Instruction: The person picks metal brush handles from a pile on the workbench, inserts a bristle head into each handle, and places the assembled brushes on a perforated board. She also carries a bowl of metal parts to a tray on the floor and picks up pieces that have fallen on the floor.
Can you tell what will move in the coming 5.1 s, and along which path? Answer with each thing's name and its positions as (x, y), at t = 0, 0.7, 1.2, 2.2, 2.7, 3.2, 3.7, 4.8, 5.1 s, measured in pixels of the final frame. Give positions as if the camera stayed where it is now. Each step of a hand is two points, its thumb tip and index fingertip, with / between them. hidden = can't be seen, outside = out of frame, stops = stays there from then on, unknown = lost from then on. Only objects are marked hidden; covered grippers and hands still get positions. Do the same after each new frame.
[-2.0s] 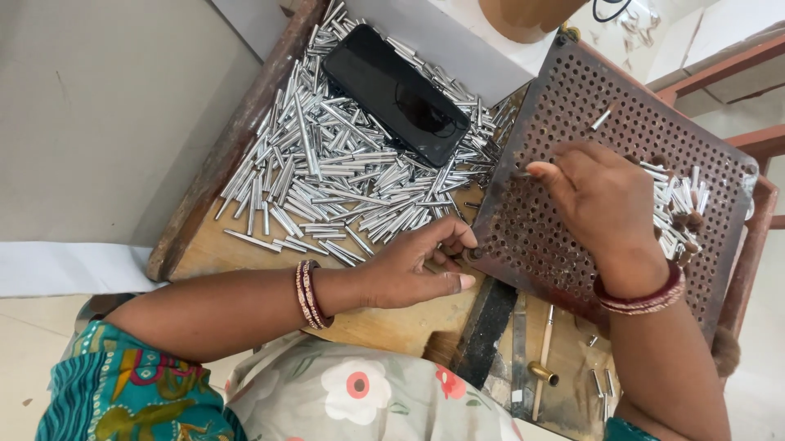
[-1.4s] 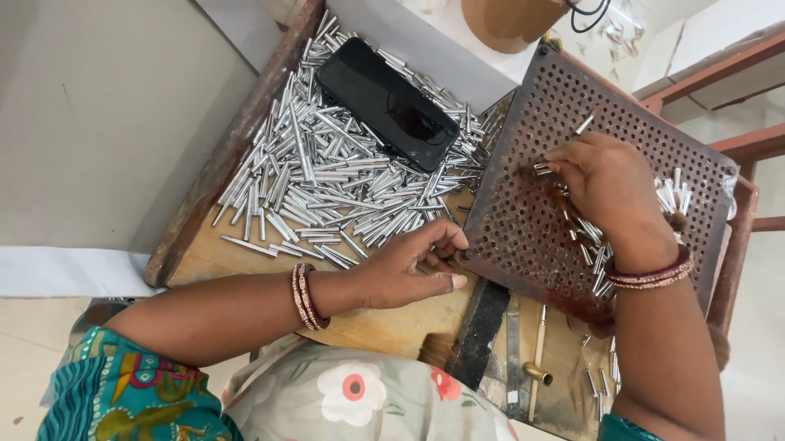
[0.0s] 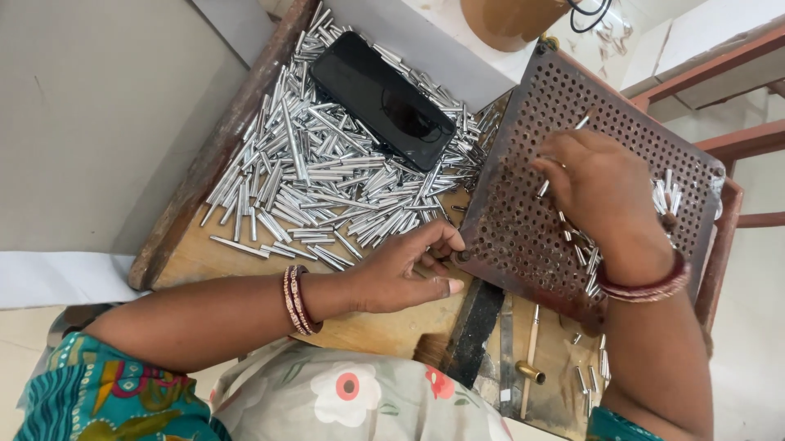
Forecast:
silver ferrule brush head: (543, 187) (539, 150) (506, 161) hidden hidden hidden hidden hidden hidden
silver ferrule brush head: hidden hidden hidden (562, 145) (536, 141) (527, 141) hidden hidden hidden
right hand: (529, 163)/(549, 155) (558, 154)/(560, 144) (521, 146)/(543, 149) (557, 158)/(563, 158) (560, 134)/(562, 134) (544, 127)/(564, 137) (545, 175)/(549, 170) (532, 132)/(562, 141) (522, 164)/(541, 164)

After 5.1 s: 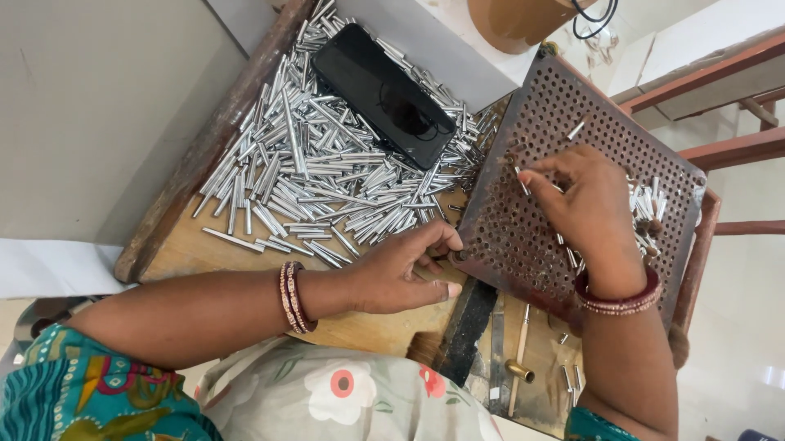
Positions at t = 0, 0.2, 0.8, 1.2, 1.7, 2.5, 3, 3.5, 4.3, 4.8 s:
silver ferrule brush head: (521, 180) (534, 169) (519, 153) hidden hidden hidden hidden hidden hidden hidden
silver ferrule brush head: (575, 130) (575, 130) (575, 130) (575, 130) (575, 130) hidden hidden (551, 159) hidden hidden
right hand: (523, 165)/(541, 166) (537, 178)/(545, 175) (538, 145)/(548, 150) (533, 155)/(553, 154) (574, 155)/(573, 148) (543, 135)/(563, 142) (591, 144)/(588, 133) (573, 152)/(572, 150) (582, 180)/(595, 184) (588, 178)/(593, 180)

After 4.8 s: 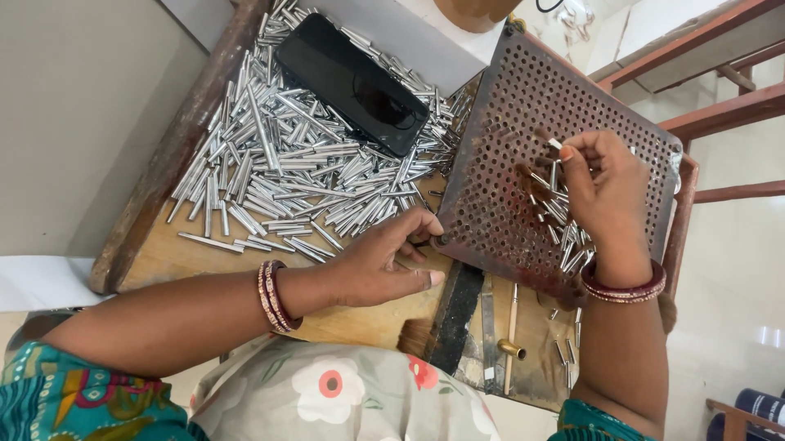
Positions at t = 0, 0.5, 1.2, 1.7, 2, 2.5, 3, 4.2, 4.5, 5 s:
silver ferrule brush head: hidden hidden (542, 164) (585, 198) (575, 173) (531, 145) hidden hidden hidden hidden
right hand: (568, 150)/(574, 153) (559, 139)/(563, 143) (546, 178)/(556, 180) (620, 183)/(602, 187) (585, 190)/(587, 179) (555, 146)/(557, 138) (520, 138)/(543, 147) (533, 138)/(536, 137) (513, 126)/(545, 140) (547, 176)/(529, 149)

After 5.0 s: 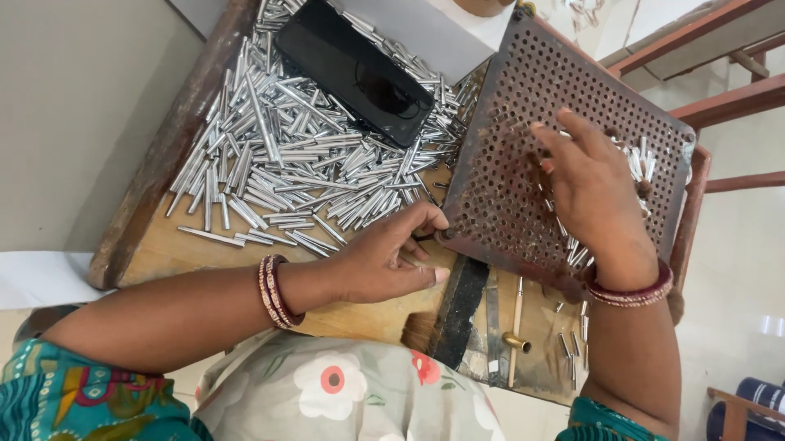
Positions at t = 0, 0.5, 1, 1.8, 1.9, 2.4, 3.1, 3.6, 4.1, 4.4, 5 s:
silver ferrule brush head: hidden (535, 182) (528, 132) hidden hidden hidden hidden hidden hidden hidden hidden
silver ferrule brush head: hidden hidden hidden hidden (547, 162) (546, 163) (515, 138) hidden hidden hidden hidden
silver ferrule brush head: hidden hidden hidden hidden hidden hidden hidden hidden (542, 165) (528, 142) hidden
right hand: (557, 167)/(539, 138) (541, 195)/(553, 187) (551, 130)/(554, 125) (519, 129)/(543, 129) (548, 155)/(558, 150) (552, 176)/(561, 169) (533, 129)/(542, 133) (541, 148)/(545, 141) (546, 175)/(555, 170) (553, 141)/(556, 140) (514, 130)/(550, 140)

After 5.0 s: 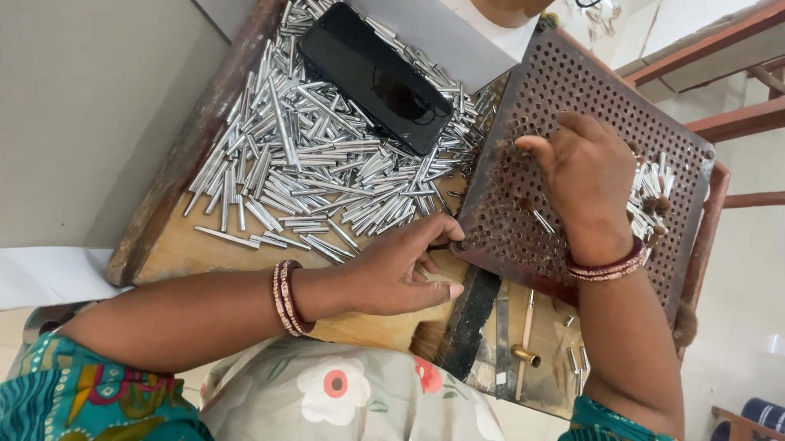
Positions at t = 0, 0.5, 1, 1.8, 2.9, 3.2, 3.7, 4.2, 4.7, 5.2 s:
silver ferrule brush head: (541, 219) (538, 209) (525, 156) hidden hidden hidden hidden hidden hidden hidden
silver ferrule brush head: hidden hidden hidden hidden (531, 181) (516, 182) (510, 178) hidden hidden hidden
silver ferrule brush head: hidden hidden hidden hidden hidden hidden hidden (553, 204) (541, 183) (524, 175)
right hand: (530, 141)/(565, 153) (547, 223)/(551, 213) (553, 155)/(554, 154) (587, 192)/(600, 193) (550, 185)/(552, 178) (538, 185)/(542, 183) (522, 167)/(545, 167) (562, 201)/(570, 196) (565, 183)/(570, 186) (543, 166)/(556, 171)

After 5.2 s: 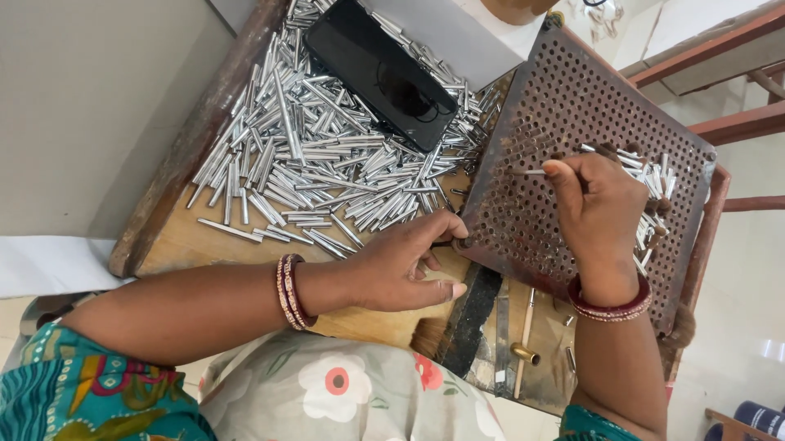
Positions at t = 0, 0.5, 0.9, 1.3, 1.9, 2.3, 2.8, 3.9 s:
silver ferrule brush head: hidden hidden hidden hidden hidden (583, 180) (543, 166) hidden
right hand: (548, 162)/(561, 167) (519, 139)/(549, 165) (520, 135)/(548, 152) (513, 151)/(544, 180) (581, 206)/(590, 198) (580, 189)/(589, 187) (569, 163)/(574, 166) (596, 215)/(604, 219)

